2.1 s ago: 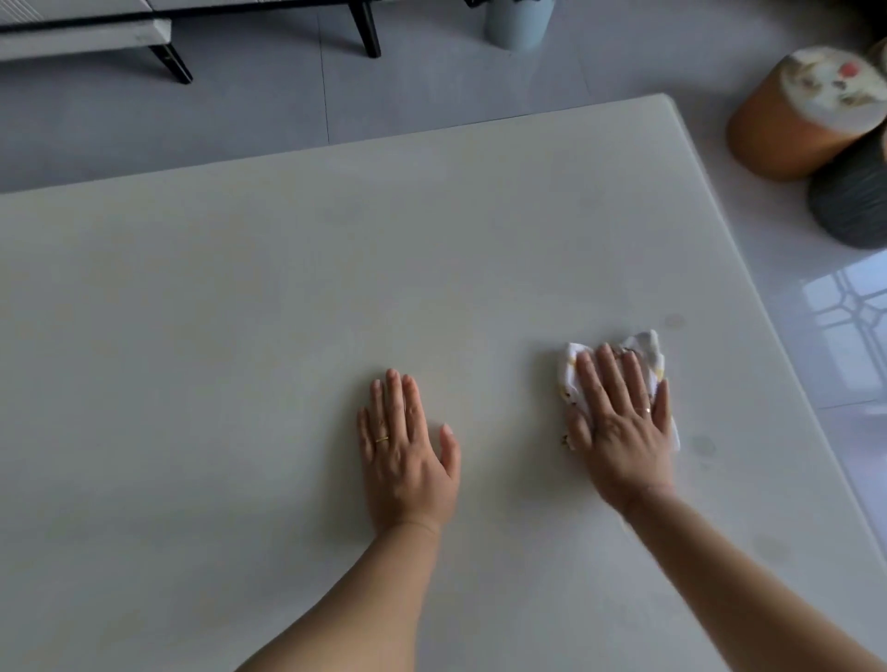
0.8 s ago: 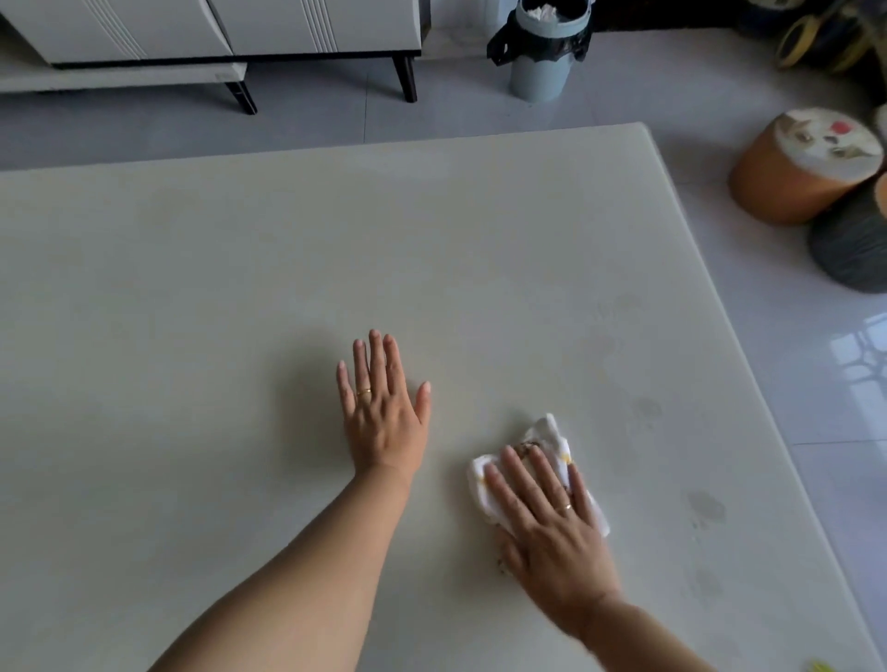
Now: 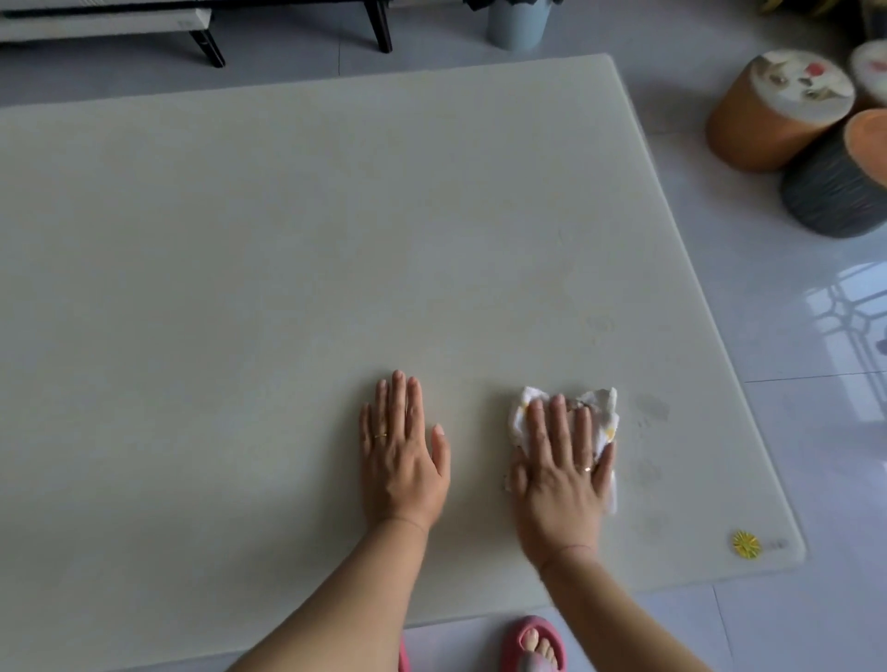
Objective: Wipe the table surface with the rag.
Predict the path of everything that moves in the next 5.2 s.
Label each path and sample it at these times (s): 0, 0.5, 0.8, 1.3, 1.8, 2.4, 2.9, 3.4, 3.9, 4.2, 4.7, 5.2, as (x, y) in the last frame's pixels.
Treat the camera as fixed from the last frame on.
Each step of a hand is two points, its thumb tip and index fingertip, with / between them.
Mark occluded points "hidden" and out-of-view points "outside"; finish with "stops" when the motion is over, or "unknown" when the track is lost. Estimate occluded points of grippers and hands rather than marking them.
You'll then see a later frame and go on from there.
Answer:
white patterned rag: (565, 443) (595, 497) (603, 523) (626, 524) (597, 477) (641, 377) (633, 313) (612, 270) (598, 215) (551, 238) (538, 182) (530, 139)
left hand: (433, 428)/(410, 388) (434, 427)/(409, 386) (434, 427)/(409, 386) (478, 404)/(459, 351) (521, 379)/(495, 337) (521, 384)/(495, 341) (516, 389)/(493, 344) (517, 391)/(490, 346) (497, 240)/(481, 203) (488, 196)/(467, 159) stops
right hand: (521, 457)/(535, 402) (547, 519)/(561, 454) (575, 573)/(558, 506) (601, 575)/(580, 513) (569, 518)/(553, 464) (607, 411)/(600, 362) (595, 338)/(597, 293) (580, 293)/(581, 255) (565, 237)/(566, 200) (528, 270)/(515, 233) (506, 203)/(504, 169) (501, 160)/(499, 125)

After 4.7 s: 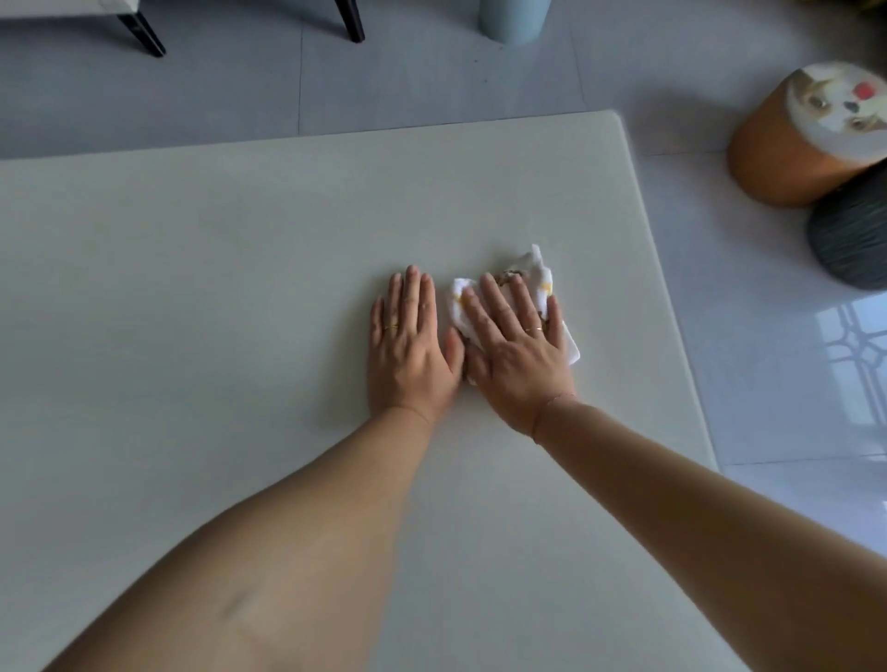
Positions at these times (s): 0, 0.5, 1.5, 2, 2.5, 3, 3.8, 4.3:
white patterned rag: (513, 313) (506, 246) (548, 150) (605, 192) (649, 291) (679, 394) (703, 520) (734, 609)
left hand: (448, 327)/(419, 276) (449, 327)/(420, 277) (449, 333)/(421, 284) (448, 331)/(420, 283) (452, 331)/(422, 282) (506, 399)/(467, 350) (571, 489)/(533, 429) (569, 489)/(532, 428)
right hand: (470, 342)/(470, 290) (467, 272)/(466, 223) (512, 169)/(512, 127) (570, 218)/(569, 169) (610, 310)/(624, 255) (629, 404)/(651, 348) (665, 562)/(667, 486) (679, 632)/(699, 553)

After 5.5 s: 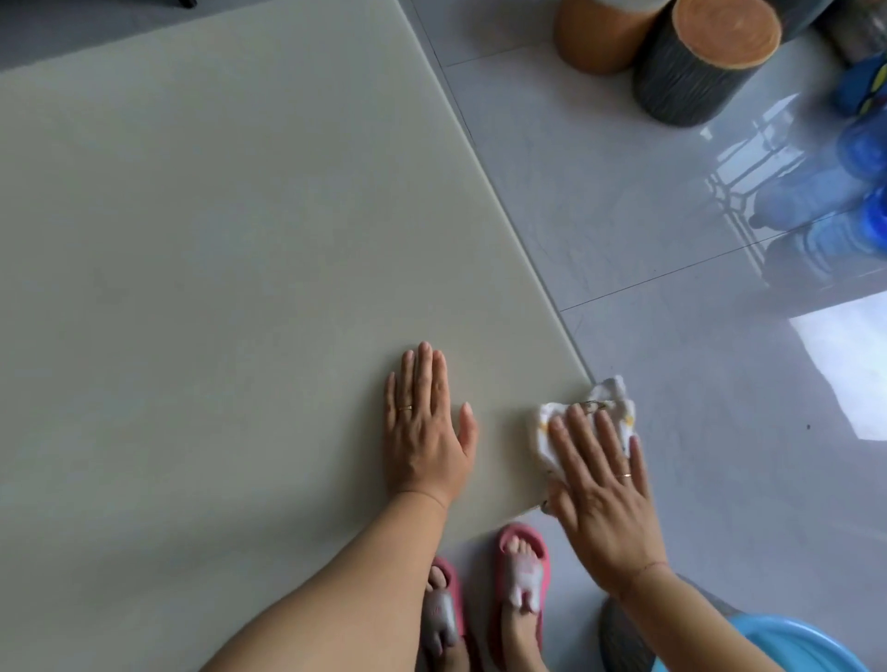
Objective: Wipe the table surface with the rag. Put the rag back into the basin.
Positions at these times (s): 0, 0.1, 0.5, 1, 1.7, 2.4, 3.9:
white patterned rag: (588, 435) (594, 440) (587, 448) (788, 512) hidden hidden outside
left hand: (461, 405)/(432, 357) (460, 403)/(432, 357) (459, 405)/(430, 361) (655, 488)/(671, 485) unknown
right hand: (559, 487)/(556, 419) (559, 477)/(565, 412) (603, 448)/(609, 463) (822, 509)/(790, 486) unknown

